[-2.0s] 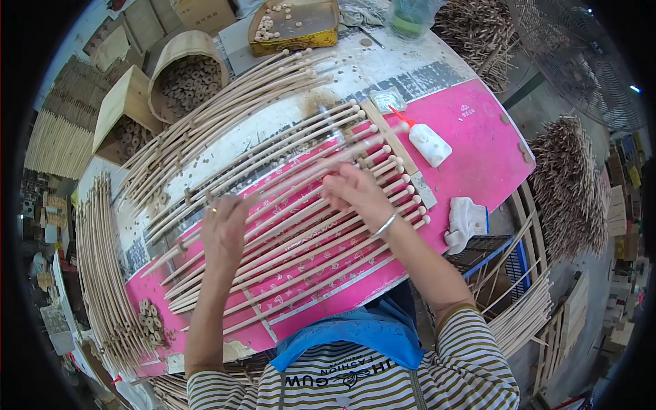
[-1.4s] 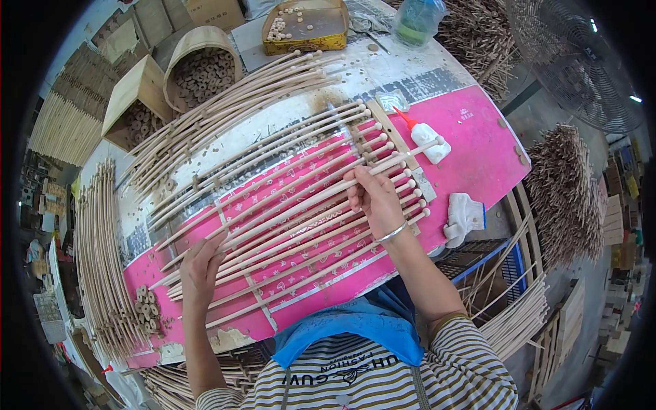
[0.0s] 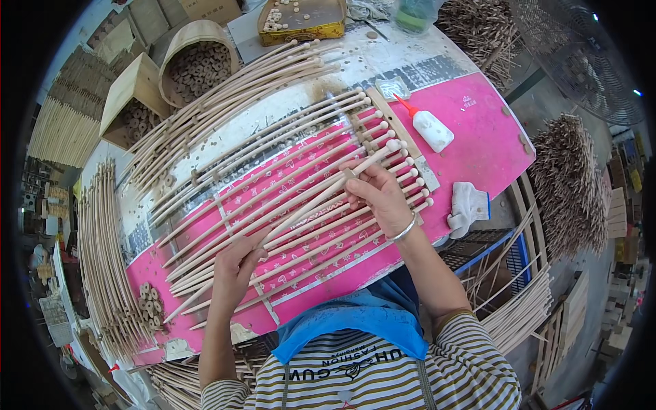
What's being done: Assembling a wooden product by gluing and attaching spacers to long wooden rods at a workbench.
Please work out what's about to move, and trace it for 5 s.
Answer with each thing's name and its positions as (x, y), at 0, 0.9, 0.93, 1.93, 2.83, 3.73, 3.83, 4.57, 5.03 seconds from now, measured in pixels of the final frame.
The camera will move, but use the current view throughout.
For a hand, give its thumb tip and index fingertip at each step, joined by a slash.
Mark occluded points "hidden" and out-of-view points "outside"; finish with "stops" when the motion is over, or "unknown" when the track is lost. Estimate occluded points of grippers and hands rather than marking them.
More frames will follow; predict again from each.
long wooden rod with ball tip: (282, 228) (276, 214) (275, 210) (278, 202) stops
long wooden rod with ball tip: (256, 159) (256, 159) (256, 159) (261, 155) (277, 203) (280, 219) (283, 219) (270, 224) (271, 222)
left hand: (259, 254)/(264, 231) (257, 228)/(263, 208) (257, 223)/(263, 203) (266, 162)/(274, 148) (254, 222)/(262, 196) (290, 222)/(288, 211) (288, 228)/(286, 217) (268, 233)/(267, 223) (267, 228)/(267, 217)
right hand: (347, 180)/(340, 166) (358, 166)/(359, 173) (360, 164)/(361, 170) (368, 168)/(361, 167) (334, 166)/(320, 176) (309, 197)/(298, 198) (297, 217)/(289, 206) (344, 177)/(336, 172) (345, 176)/(344, 178)

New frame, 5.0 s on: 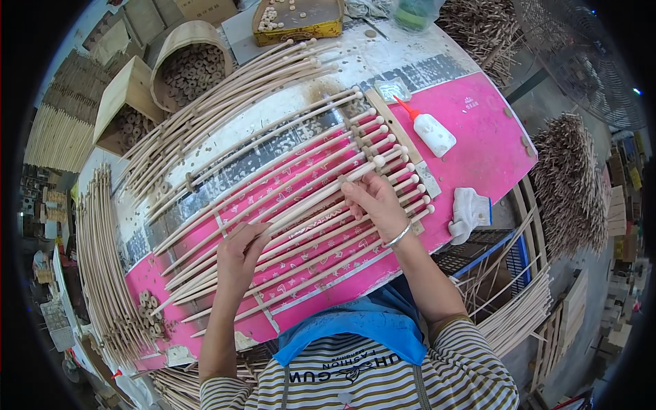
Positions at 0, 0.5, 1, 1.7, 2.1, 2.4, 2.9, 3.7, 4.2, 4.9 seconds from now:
long wooden rod with ball tip: (269, 230) (262, 175) stops
long wooden rod with ball tip: (249, 143) (249, 143) (249, 143) (250, 141) (250, 138) (265, 207) (282, 214) (278, 243) (269, 242) (273, 203)
left hand: (265, 238)/(265, 226) (264, 165)/(270, 151) (281, 148)/(286, 138) (255, 151)/(262, 138) (248, 156)/(260, 139) (251, 223)/(260, 200) (204, 277)/(202, 254) (278, 249)/(271, 207) (268, 250)/(271, 226) (275, 208)/(283, 192)
right hand: (344, 184)/(343, 185) (366, 171)/(363, 166) (369, 173)/(363, 167) (367, 178)/(360, 174) (344, 179)/(335, 172) (320, 169)/(307, 178) (351, 172)/(338, 182) (318, 214)/(310, 203) (334, 198)/(334, 195) (373, 176)/(371, 179)

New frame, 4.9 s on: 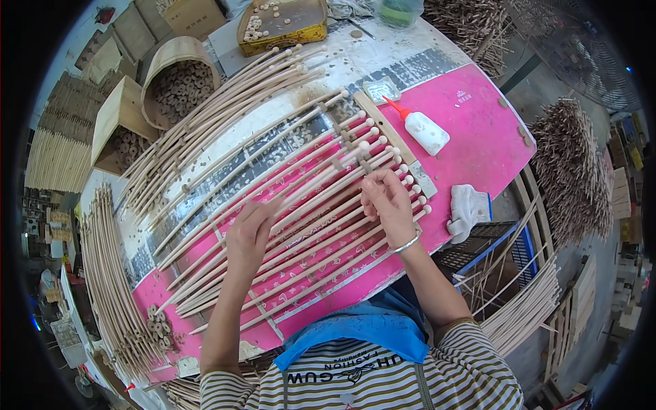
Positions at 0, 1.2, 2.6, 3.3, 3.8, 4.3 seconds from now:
long wooden rod with ball tip: (269, 213) (268, 190) (248, 215) (248, 215) hidden hidden
long wooden rod with ball tip: (240, 147) (240, 147) (260, 214) (261, 245) (266, 237) (266, 233)
left hand: (271, 218)/(277, 202) (286, 181)/(293, 163) (235, 237)/(242, 220) (275, 241)/(269, 211) (255, 260)/(254, 236) (254, 256)/(256, 235)
right hand: (365, 181)/(364, 183) (356, 197)/(349, 197) (316, 174)/(301, 184) (286, 210)/(275, 218) (329, 171)/(319, 167) (334, 175)/(333, 177)

